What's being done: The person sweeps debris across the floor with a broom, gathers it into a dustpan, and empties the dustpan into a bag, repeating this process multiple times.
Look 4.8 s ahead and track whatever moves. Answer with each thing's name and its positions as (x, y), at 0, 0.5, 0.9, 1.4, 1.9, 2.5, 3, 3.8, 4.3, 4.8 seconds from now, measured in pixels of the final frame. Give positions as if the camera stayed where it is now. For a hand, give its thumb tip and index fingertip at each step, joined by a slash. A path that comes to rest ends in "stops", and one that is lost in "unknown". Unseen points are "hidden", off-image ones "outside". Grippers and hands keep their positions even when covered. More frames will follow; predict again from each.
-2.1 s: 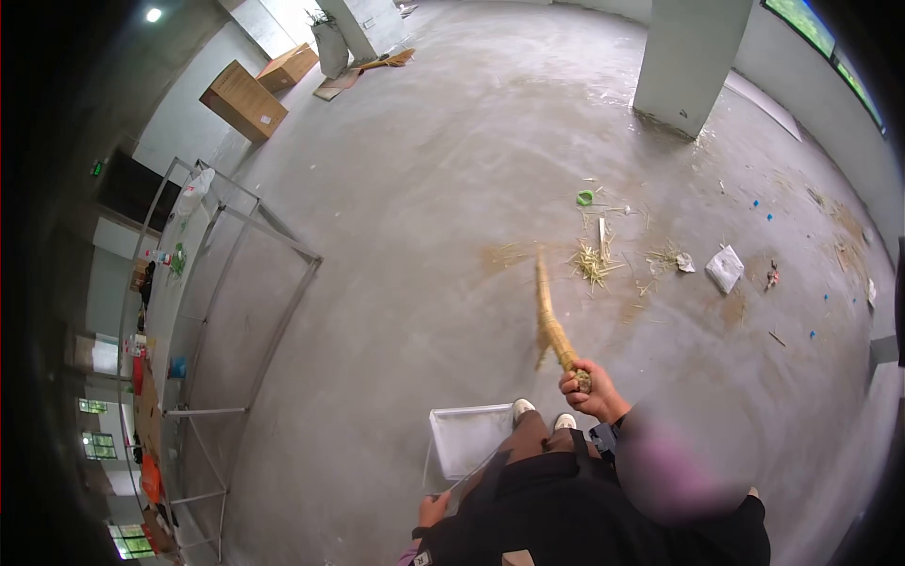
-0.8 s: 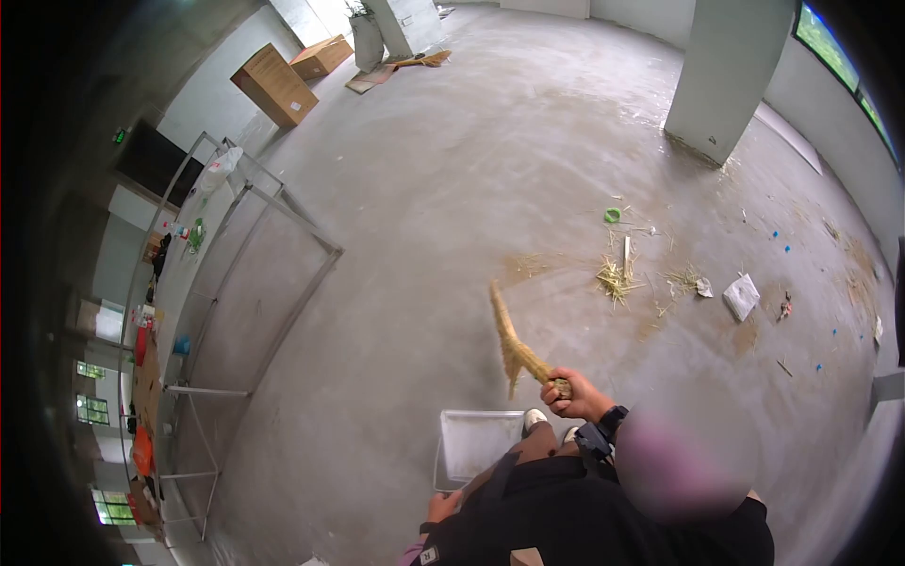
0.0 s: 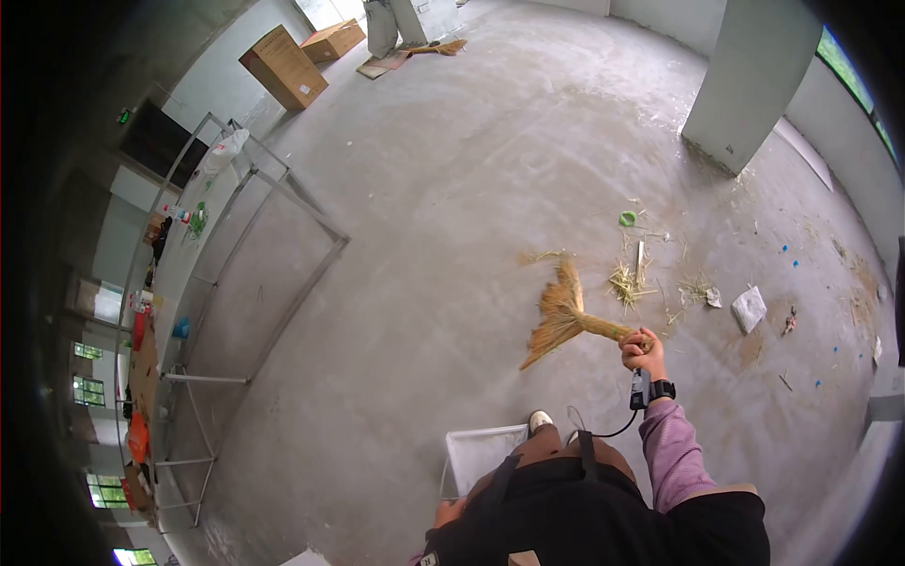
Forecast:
straw hand broom: (574, 317) (569, 293) (495, 295) (573, 261) (594, 237) (563, 250) (611, 225) (626, 241) (592, 229) (615, 242)
white long-handled dustpan: (481, 456) (481, 437) (490, 423) (501, 406) (498, 379) (506, 379) (500, 381) (515, 379) (516, 376) (518, 349)
left hand: (467, 501)/(459, 506) (470, 487)/(465, 496) (478, 479)/(473, 488) (484, 456)/(478, 469) (481, 441)/(474, 451) (479, 436)/(475, 448) (480, 435)/(474, 447) (487, 433)/(480, 445) (488, 431)/(480, 439) (487, 413)/(483, 429)
right hand: (641, 327)/(635, 332) (600, 333)/(601, 341) (532, 290)/(533, 298) (639, 273)/(632, 280) (611, 270)/(609, 277) (623, 263)/(617, 270) (638, 260)/(635, 270) (671, 262)/(667, 267) (631, 255)/(625, 262) (667, 263)/(663, 268)

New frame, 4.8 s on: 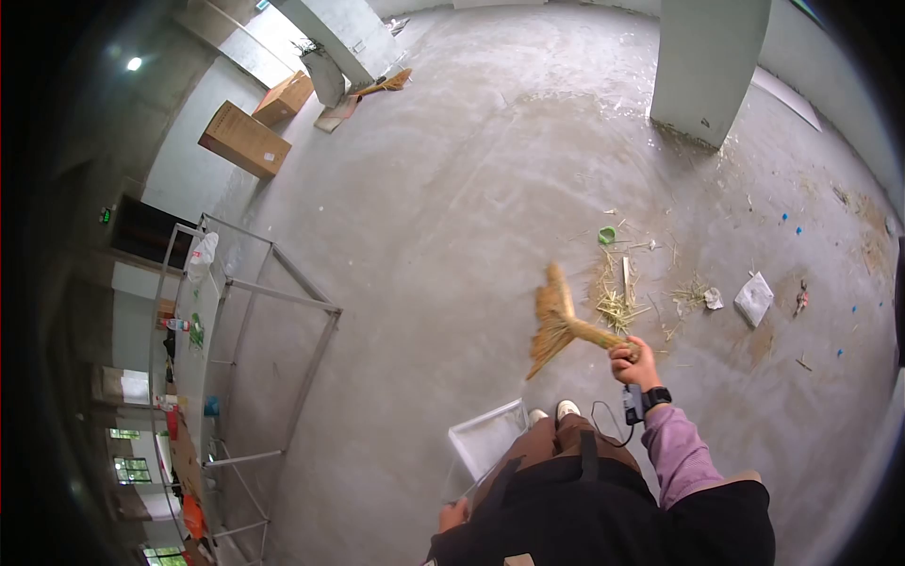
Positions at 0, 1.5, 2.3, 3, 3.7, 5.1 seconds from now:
straw hand broom: (564, 324) (536, 273) (484, 252) (508, 267) (497, 278) (492, 281)
white long-handled dustpan: (488, 437) (448, 402) (462, 377) (446, 376) (439, 397) (438, 397)
left hand: (465, 500)/(465, 512) (429, 444)/(429, 458) (435, 425)/(432, 435) (450, 407)/(447, 413) (450, 416)/(447, 423) (450, 427)/(448, 431)
right hand: (628, 335)/(623, 343) (596, 290)/(589, 297) (533, 251)/(528, 260) (577, 264)/(569, 277) (558, 261)/(555, 276) (537, 286)/(537, 295)

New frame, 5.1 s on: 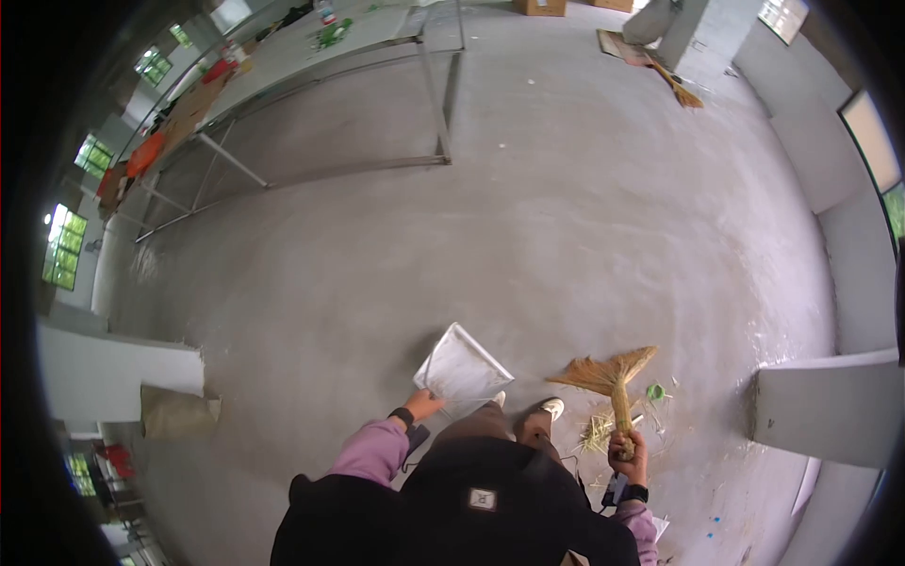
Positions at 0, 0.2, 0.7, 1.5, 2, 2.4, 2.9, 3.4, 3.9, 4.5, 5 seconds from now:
straw hand broom: (615, 381) (611, 373) (480, 312) (505, 322) (630, 371) (651, 364) (684, 401) (707, 423) (696, 399) (728, 422) (743, 335)
white long-handled dustpan: (461, 368) (456, 376) (424, 394) (423, 432) (445, 377) (478, 344) (525, 367) (547, 377) (562, 363) (582, 366) (616, 325)
left hand: (444, 403)/(434, 396) (436, 410)/(425, 406) (407, 441)/(398, 439) (392, 466)/(387, 473) (408, 408)/(401, 415) (434, 374)/(423, 374) (472, 366)/(458, 364) (496, 366)/(480, 368) (509, 356)/(494, 356) (541, 348)/(522, 355) (585, 307)/(566, 308)
right hand: (632, 430)/(623, 432) (620, 421)/(615, 424) (515, 370)/(512, 375) (553, 372)/(542, 379) (642, 422)/(634, 422) (648, 416)/(642, 416) (676, 447)/(669, 445) (677, 469)/(672, 470) (685, 442)/(677, 440) (699, 468)/(695, 465) (730, 367)/(725, 367)

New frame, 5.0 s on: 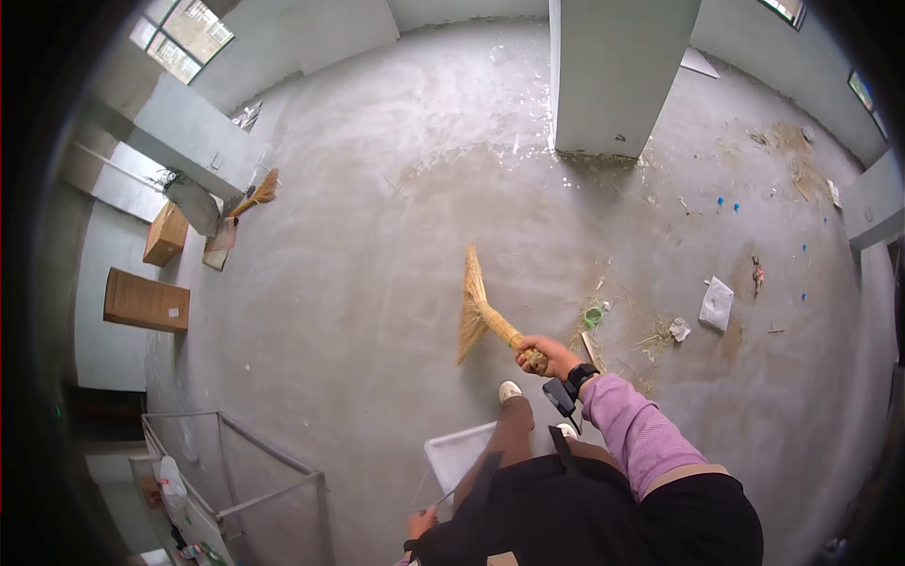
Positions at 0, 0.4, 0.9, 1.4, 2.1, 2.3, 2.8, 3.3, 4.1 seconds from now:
straw hand broom: (481, 310) (564, 297) (541, 212) (602, 233) (554, 213) (564, 242) (606, 248) (559, 166) (640, 141)
white long-handled dustpan: (458, 457) (437, 402) (442, 343) (456, 313) (462, 299) (458, 300) (444, 306) (465, 275) (518, 216)
green plastic lid: (593, 317) (591, 311) (606, 274) (606, 274) (606, 274) (606, 274) (621, 281) (613, 339) (613, 339)
left hand: (432, 508)/(434, 519) (412, 451)/(407, 458) (394, 386)/(387, 391) (397, 346)/(390, 357) (405, 322)/(396, 330) (400, 329)/(389, 332) (397, 323)/(387, 328) (407, 295)/(399, 306) (455, 221)/(444, 232)
right hand: (520, 346)/(520, 348) (602, 349)/(595, 352) (575, 268)/(570, 271) (628, 292)/(619, 294) (583, 270)/(574, 272) (594, 295)/(583, 296) (619, 310)/(610, 311) (588, 204)/(578, 208) (655, 185)/(649, 188)

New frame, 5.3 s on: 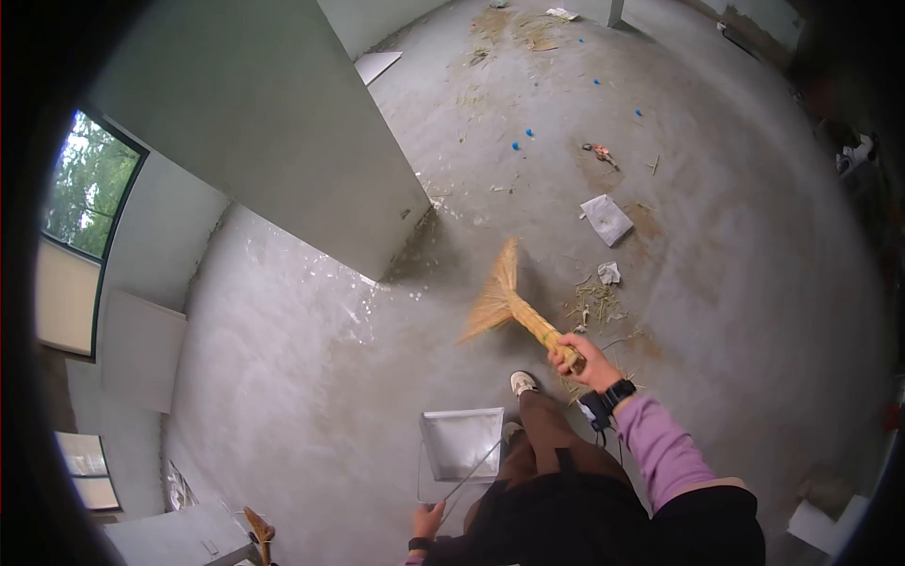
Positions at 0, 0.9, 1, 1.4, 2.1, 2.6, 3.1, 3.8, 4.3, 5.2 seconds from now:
straw hand broom: (506, 301) (597, 353) (582, 356) (602, 362) (622, 456) (644, 486) (694, 408) (705, 451) (719, 463) (740, 375)
white long-handled dustpan: (462, 443) (483, 470) (490, 473) (530, 483) (613, 526) (651, 536) (682, 513) (705, 497) (715, 511) (738, 471)
pile of straw scraps: (609, 424) (609, 424) (609, 424) (609, 424) (609, 424) (609, 424) (699, 418) (693, 417) (693, 417) (733, 348)
green plastic lid: (584, 339) (584, 339) (584, 339) (584, 339) (584, 339) (584, 339) (584, 339) (584, 339) (584, 339) (736, 334)
flat pale wooden strip: (587, 362) (587, 362) (587, 362) (587, 362) (587, 362) (587, 362) (587, 362) (587, 362) (587, 362) (737, 343)
left hand: (443, 504)/(439, 510) (463, 524)/(457, 529) (474, 528)/(468, 532) (526, 546)/(525, 553) outside (665, 565)/outside (702, 541)/(709, 542) (729, 522)/(732, 524) (735, 521)/(738, 522) (761, 487)/(765, 487)
right hand: (563, 340)/(553, 344) (632, 400)/(622, 403) (627, 405)/(618, 410) (653, 390)/(645, 397) (681, 464)/(678, 468) (690, 469)/(686, 467) (725, 422)/(725, 420) (742, 421)/(739, 424) (758, 442)/(755, 442) (769, 367)/(765, 366)

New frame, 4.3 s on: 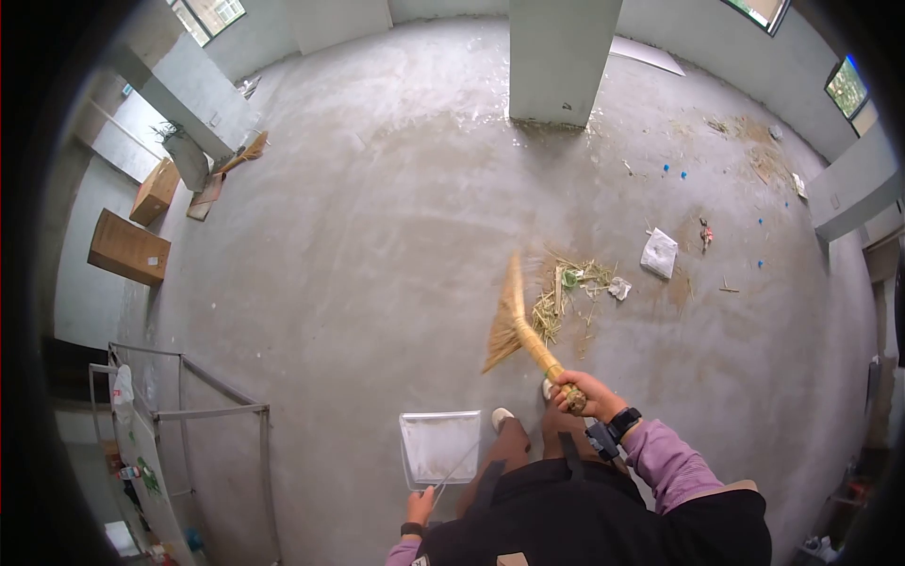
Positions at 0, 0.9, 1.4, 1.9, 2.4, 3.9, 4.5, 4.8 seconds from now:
straw hand broom: (515, 323) (615, 298) (585, 284) (625, 309) (583, 372) (637, 277) (629, 332) (634, 334)
white long-handled dustpan: (440, 447) (500, 456) (528, 449) (552, 449) (540, 480) (596, 459) (598, 451) (593, 452)
pile of straw scraps: (549, 308) (632, 281) (634, 274) (616, 290) (596, 294) stops
green plastic lid: (570, 279) (644, 258) (645, 263) (627, 286) (611, 286) stops
flat pale wooden strip: (559, 289) (614, 272) (634, 266) (646, 292) (638, 312) hidden hidden hidden
left hand: (432, 488)/(431, 500) (489, 503)/(490, 518) (519, 509)/(523, 523) (545, 507)/(539, 517) (544, 527)/(535, 534) (612, 494)/(606, 504) (610, 493)/(610, 504) (607, 495)/(601, 505)
right hand: (559, 380)/(556, 383) (644, 346)/(640, 348) (622, 304)/(618, 310) (656, 356)/(654, 358) (632, 395)/(628, 398) (682, 328)/(681, 330) (686, 356)/(685, 359) (698, 377)/(697, 379)

